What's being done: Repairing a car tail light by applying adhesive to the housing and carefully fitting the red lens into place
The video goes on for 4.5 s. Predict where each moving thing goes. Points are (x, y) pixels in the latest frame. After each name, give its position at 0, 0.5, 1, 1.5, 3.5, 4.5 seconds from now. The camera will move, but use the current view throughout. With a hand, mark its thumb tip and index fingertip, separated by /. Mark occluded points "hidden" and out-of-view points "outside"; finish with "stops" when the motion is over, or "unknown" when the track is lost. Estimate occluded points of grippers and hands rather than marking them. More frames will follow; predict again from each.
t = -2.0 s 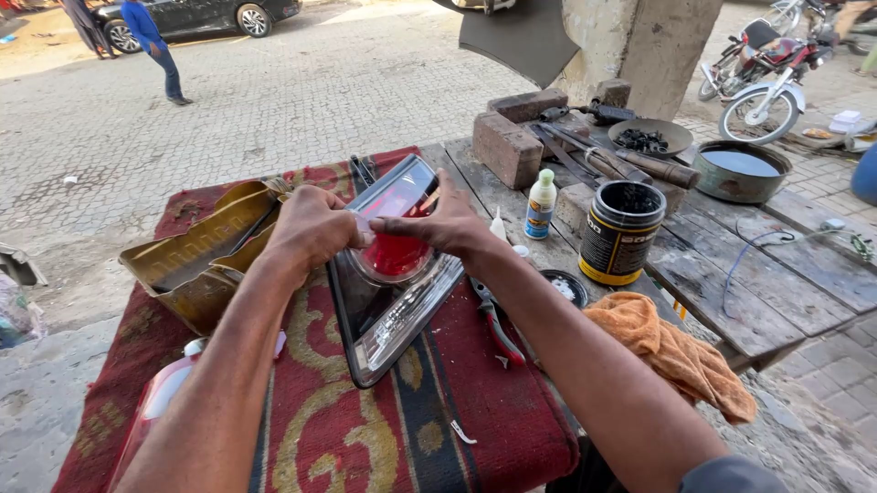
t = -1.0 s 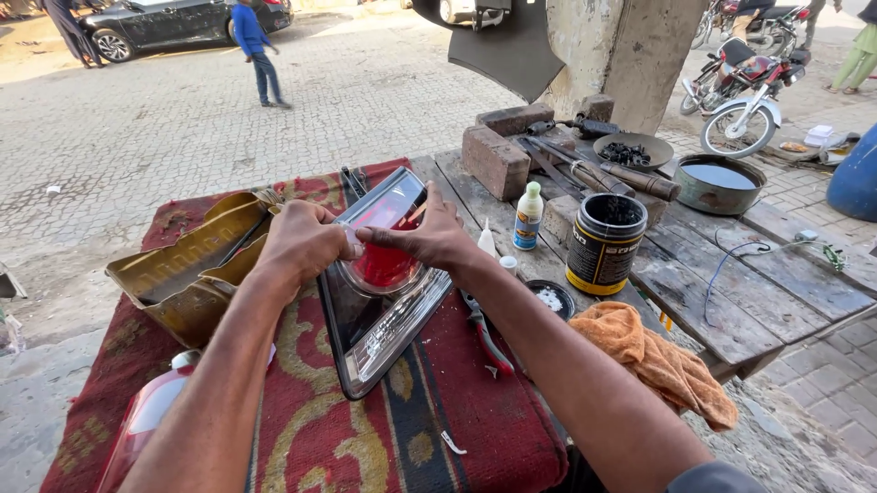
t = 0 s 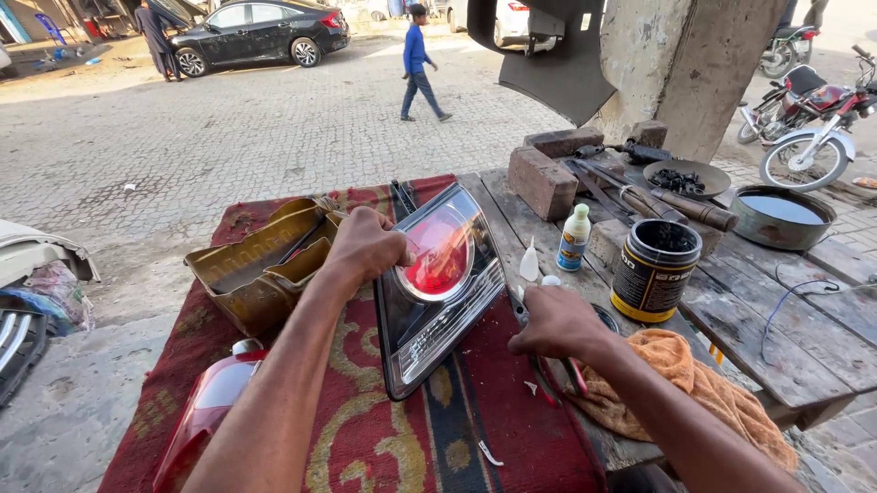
red-handled pliers: (545, 363) (542, 361) (476, 385) (529, 274) hidden hidden
left hand: (405, 265)/(410, 255) (406, 263)/(410, 253) (407, 260)/(387, 251) (406, 263)/(409, 252) (402, 260)/(400, 258) (404, 260)/(410, 250)
right hand: (510, 346)/(533, 327) (514, 369)/(507, 336) (500, 410)/(463, 389) (511, 278)/(513, 262) unknown

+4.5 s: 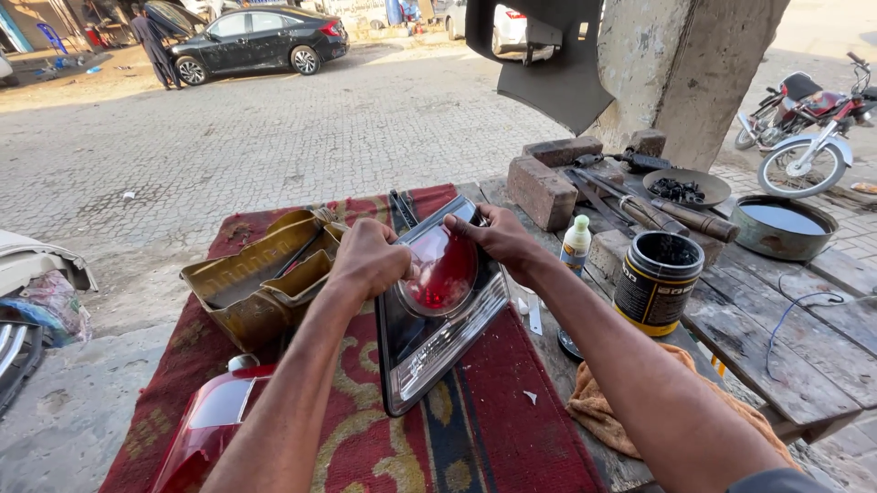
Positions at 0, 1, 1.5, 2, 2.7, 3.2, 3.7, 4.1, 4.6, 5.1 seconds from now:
car tail light assembly: (437, 296) (439, 282) (424, 285) (449, 275) (442, 242) (443, 242) (443, 243) (442, 248) (447, 245) (443, 239)
small white glue bottle with nozzle: (528, 277) (528, 277) (528, 277) (528, 277) (528, 277) (528, 277) (528, 277) (528, 277) (531, 270) (526, 238)
left hand: (403, 272)/(410, 262) (400, 277)/(396, 266) (389, 280)/(379, 270) (423, 294)/(406, 286) (429, 286)/(405, 269) (433, 292)/(401, 272) (428, 297)/(397, 273) (429, 298)/(401, 273) (431, 298)/(403, 272) (433, 291)/(404, 266)
right hand: (450, 214)/(462, 220) (396, 203)/(415, 195) (445, 229)/(486, 242) (442, 217)/(493, 201) (454, 194)/(504, 163) (466, 199)/(515, 152) (476, 208)/(518, 153) (514, 195)/(528, 168) (521, 281)/(540, 264) (518, 252)/(525, 237)

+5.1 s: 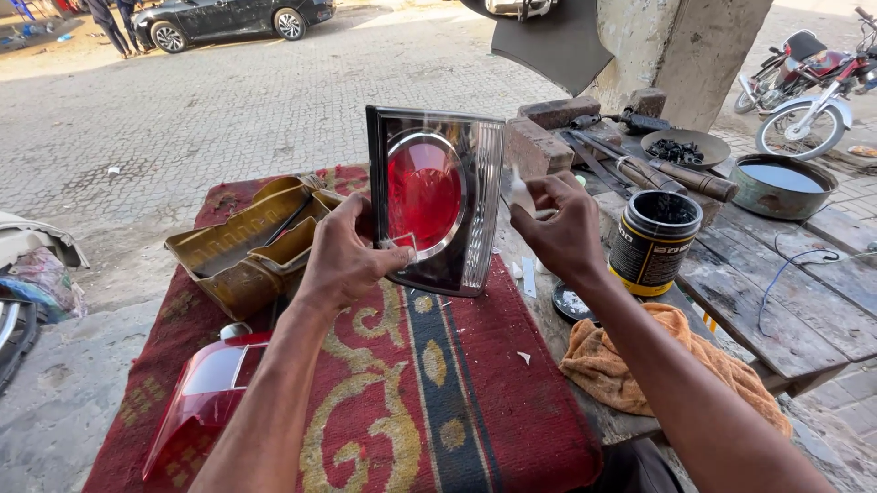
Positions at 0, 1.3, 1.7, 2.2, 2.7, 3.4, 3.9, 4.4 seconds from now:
small white glue bottle with nozzle: (522, 197) (437, 233) (437, 232) (434, 233) (435, 235) (434, 234) (434, 234) (448, 257)
left hand: (426, 252)/(396, 227) (420, 250)/(394, 224) (414, 251)/(391, 225) (413, 252)/(390, 227) (411, 251)/(389, 225) stops
right hand: (514, 213)/(521, 198) (454, 230)/(445, 221) (451, 230)/(442, 223) (450, 231)/(440, 225) (453, 231)/(441, 230) (452, 233)/(442, 230) (450, 233)/(438, 230) (455, 260)/(445, 245)

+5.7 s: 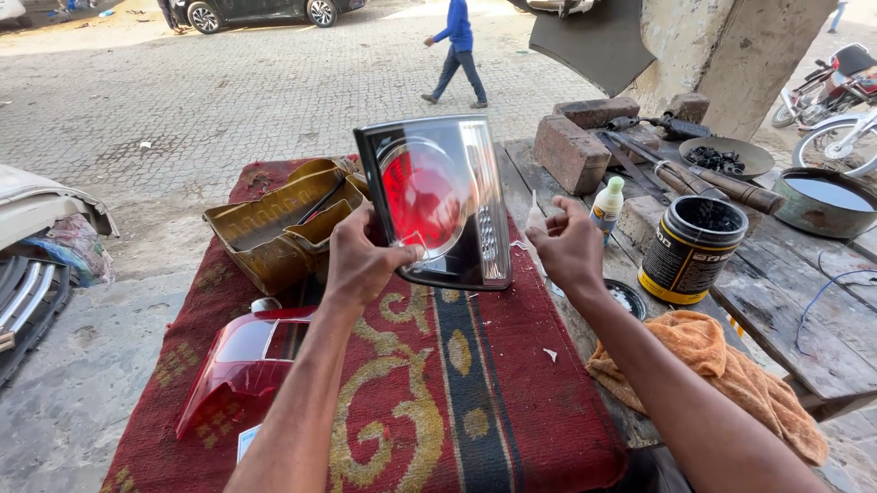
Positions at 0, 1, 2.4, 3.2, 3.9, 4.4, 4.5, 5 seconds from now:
car tail light assembly: (437, 204) (422, 219) (484, 212) (496, 222) (482, 204) stops
small white glue bottle with nozzle: (536, 220) (553, 249) stops
left hand: (427, 245)/(400, 227) (428, 272)/(398, 265) (493, 267)/(488, 261) (504, 271)/(498, 275) (493, 266)/(494, 260) stops
right hand: (527, 232)/(552, 203) (482, 300)/(497, 237) (503, 176)/(511, 128) (557, 155)/(555, 151) (536, 179)/(569, 101) stops

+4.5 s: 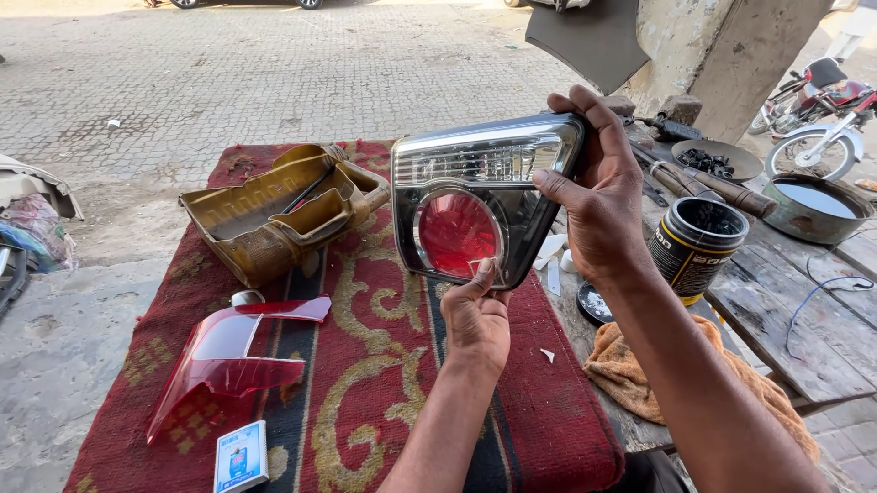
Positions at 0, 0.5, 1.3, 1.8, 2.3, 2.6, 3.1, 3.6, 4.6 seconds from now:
car tail light assembly: (476, 199) (475, 195) (480, 198) (461, 193) (463, 208) (461, 198) (447, 203) stops
left hand: (490, 261)/(492, 258) (486, 258)/(489, 257) (489, 258)/(480, 256) (475, 246)/(451, 249) (470, 268)/(441, 263) (456, 256)/(427, 246) (445, 264)/(419, 251) stops
right hand: (535, 177)/(574, 92) (536, 173)/(578, 87) (552, 154)/(584, 98) (552, 172)/(577, 133) (528, 234)/(550, 205) (507, 234)/(533, 209) (500, 231)/(527, 211) (544, 227)/(545, 212) (538, 234)/(543, 213)

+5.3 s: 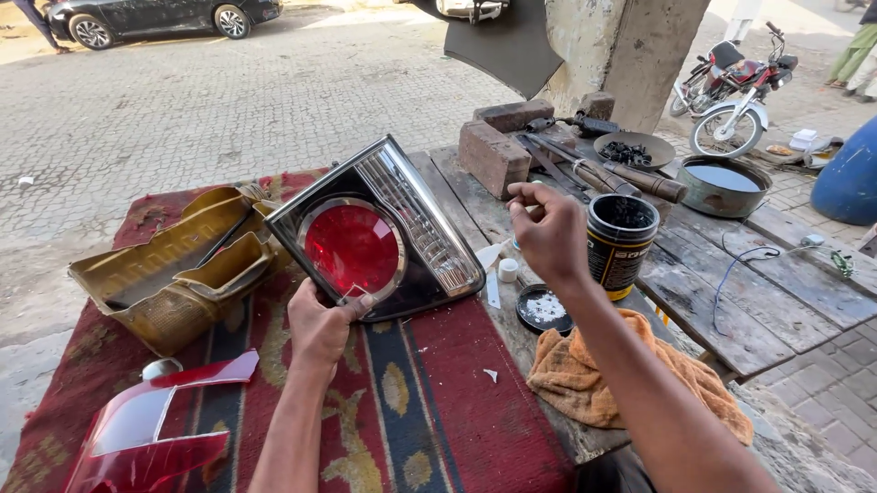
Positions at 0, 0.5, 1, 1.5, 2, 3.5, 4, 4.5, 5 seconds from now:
small white glue bottle with nozzle: (489, 255) (488, 256) (485, 250) (481, 243) (478, 236) (421, 279) stops
right hand: (514, 213)/(506, 195) (499, 258)/(485, 246) (479, 272)/(474, 260) (491, 261)/(471, 255) (482, 250)/(472, 221) (416, 287)/(425, 267) stops

